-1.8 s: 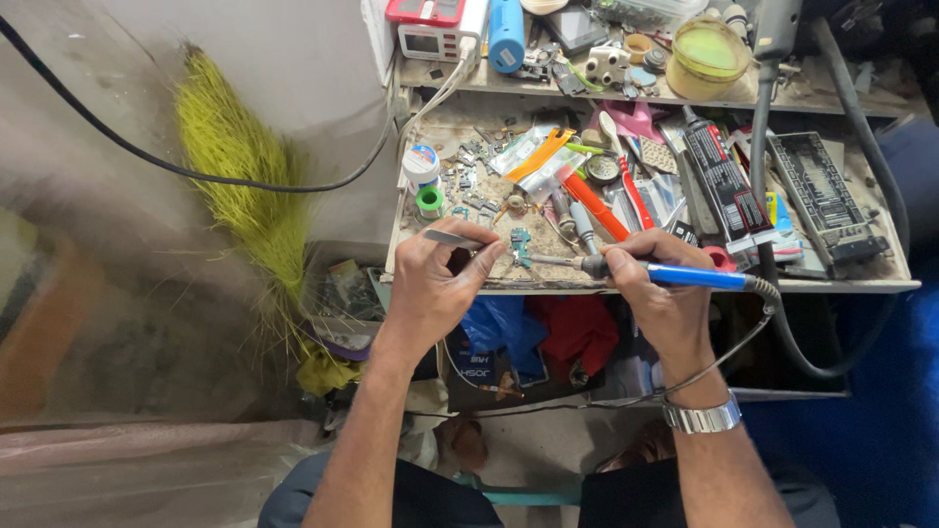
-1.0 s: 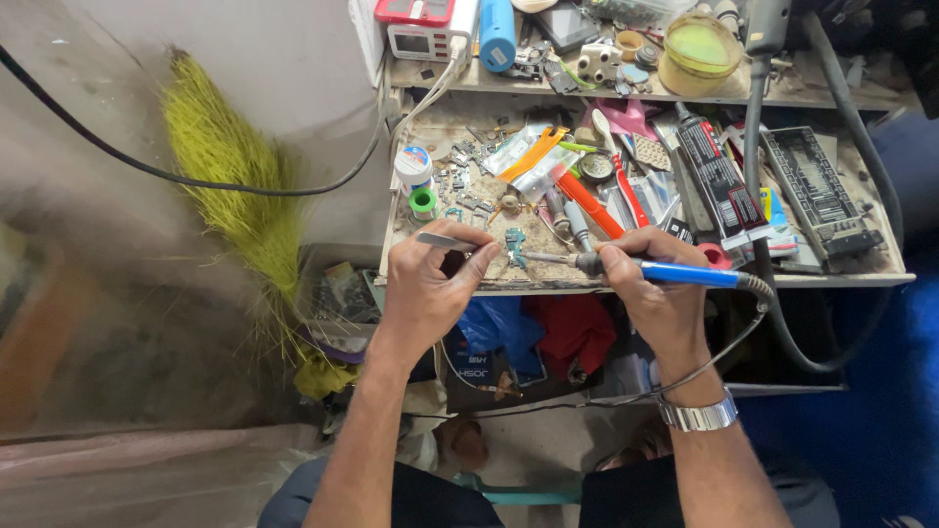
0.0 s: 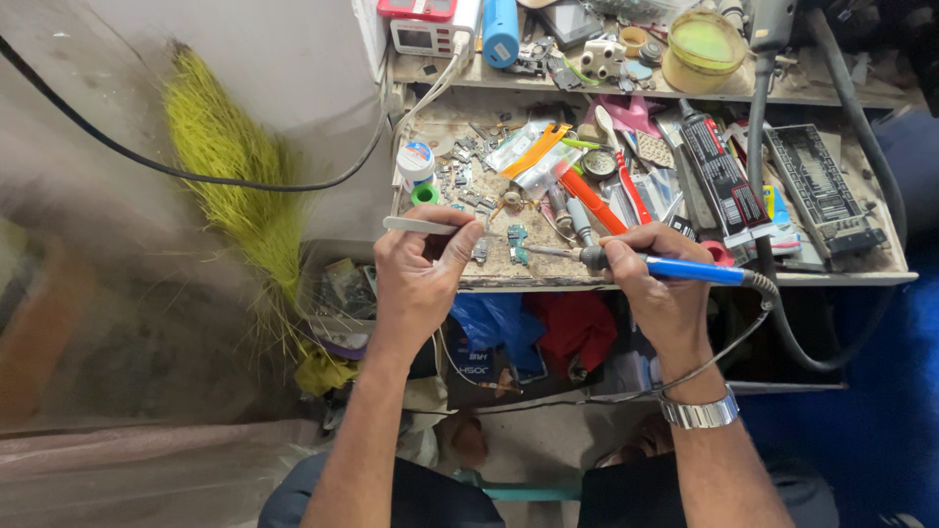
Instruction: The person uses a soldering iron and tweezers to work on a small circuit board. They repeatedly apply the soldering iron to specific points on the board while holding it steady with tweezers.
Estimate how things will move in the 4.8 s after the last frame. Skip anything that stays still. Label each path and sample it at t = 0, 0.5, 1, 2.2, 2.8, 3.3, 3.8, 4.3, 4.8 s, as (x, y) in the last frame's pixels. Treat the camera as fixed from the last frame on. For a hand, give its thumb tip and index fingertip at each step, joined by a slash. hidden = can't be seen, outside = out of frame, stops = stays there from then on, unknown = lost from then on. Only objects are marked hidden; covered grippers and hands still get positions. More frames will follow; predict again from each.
blue soldering iron: (650, 265) (635, 262) (611, 269) (606, 270) (605, 266) (606, 268) (616, 261) (633, 263) (613, 263)
left hand: (480, 227)/(470, 223) (469, 219)/(458, 218) (465, 229)/(450, 226) stops
right hand: (614, 246)/(609, 248) (594, 255)/(594, 239) (575, 274)/(576, 241) (569, 273)/(568, 243) (570, 272)/(569, 242) (569, 273)/(570, 242) (582, 258)/(577, 238) (599, 248)/(595, 235) (576, 254)/(572, 239)

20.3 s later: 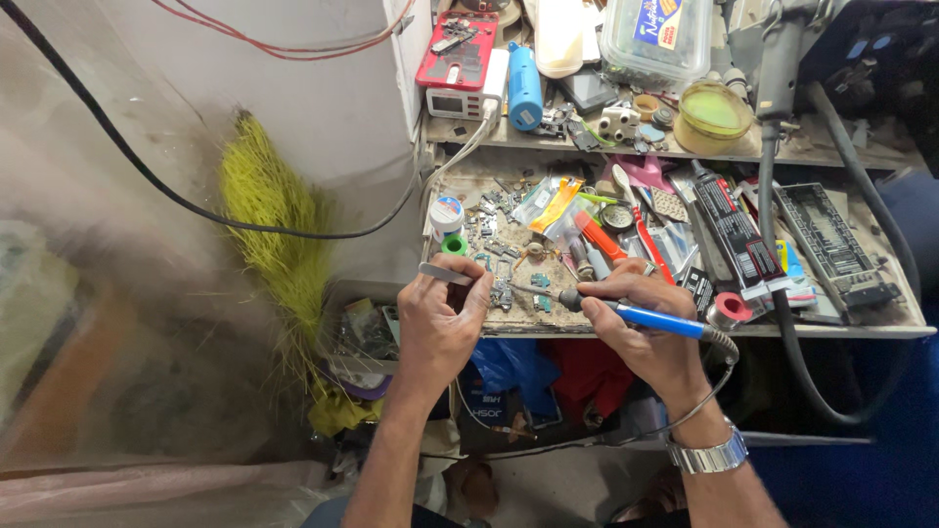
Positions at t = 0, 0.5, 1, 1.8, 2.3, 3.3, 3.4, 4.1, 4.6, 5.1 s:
metal tweezers: (455, 277) (456, 278) (457, 277) (455, 276) (454, 276) (454, 277) (454, 277) (439, 270) stops
left hand: (489, 276)/(478, 275) (491, 277)/(478, 276) (490, 277)/(477, 276) (490, 276)/(477, 275) (489, 275)/(476, 274) (489, 275)/(476, 274) (488, 275)/(477, 274) (479, 263)/(466, 266) (474, 263)/(461, 264) (471, 265)/(458, 267)
right hand: (588, 303)/(585, 288) (590, 303)/(585, 288) (589, 304)/(585, 288) (590, 304)/(585, 290) (591, 304)/(586, 291) (588, 300)/(585, 287) (588, 302)/(585, 288) (593, 302)/(591, 282) (584, 306)/(584, 284) (566, 320)/(566, 288)

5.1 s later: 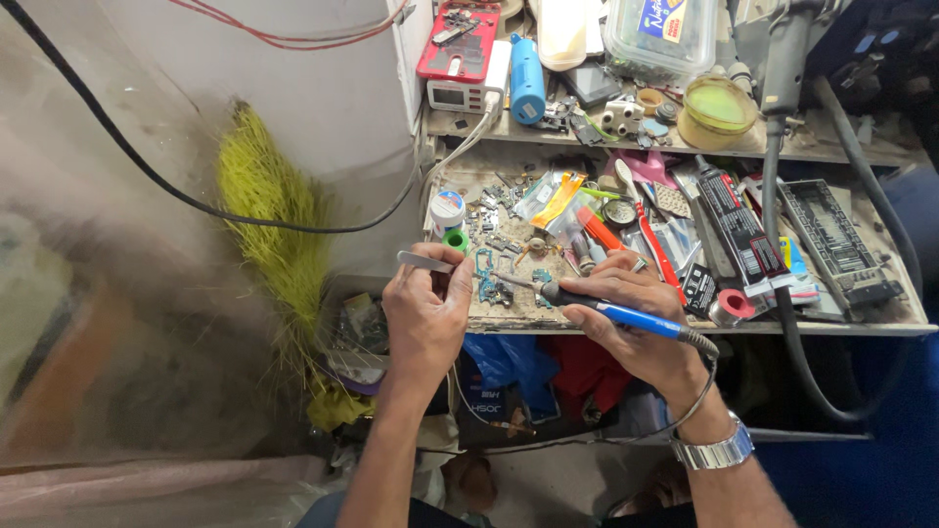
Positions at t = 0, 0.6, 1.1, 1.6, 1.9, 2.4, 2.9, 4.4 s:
right hand: (566, 316)/(566, 284) (568, 308)/(568, 283) (572, 304)/(571, 279) (577, 290)/(574, 272) stops

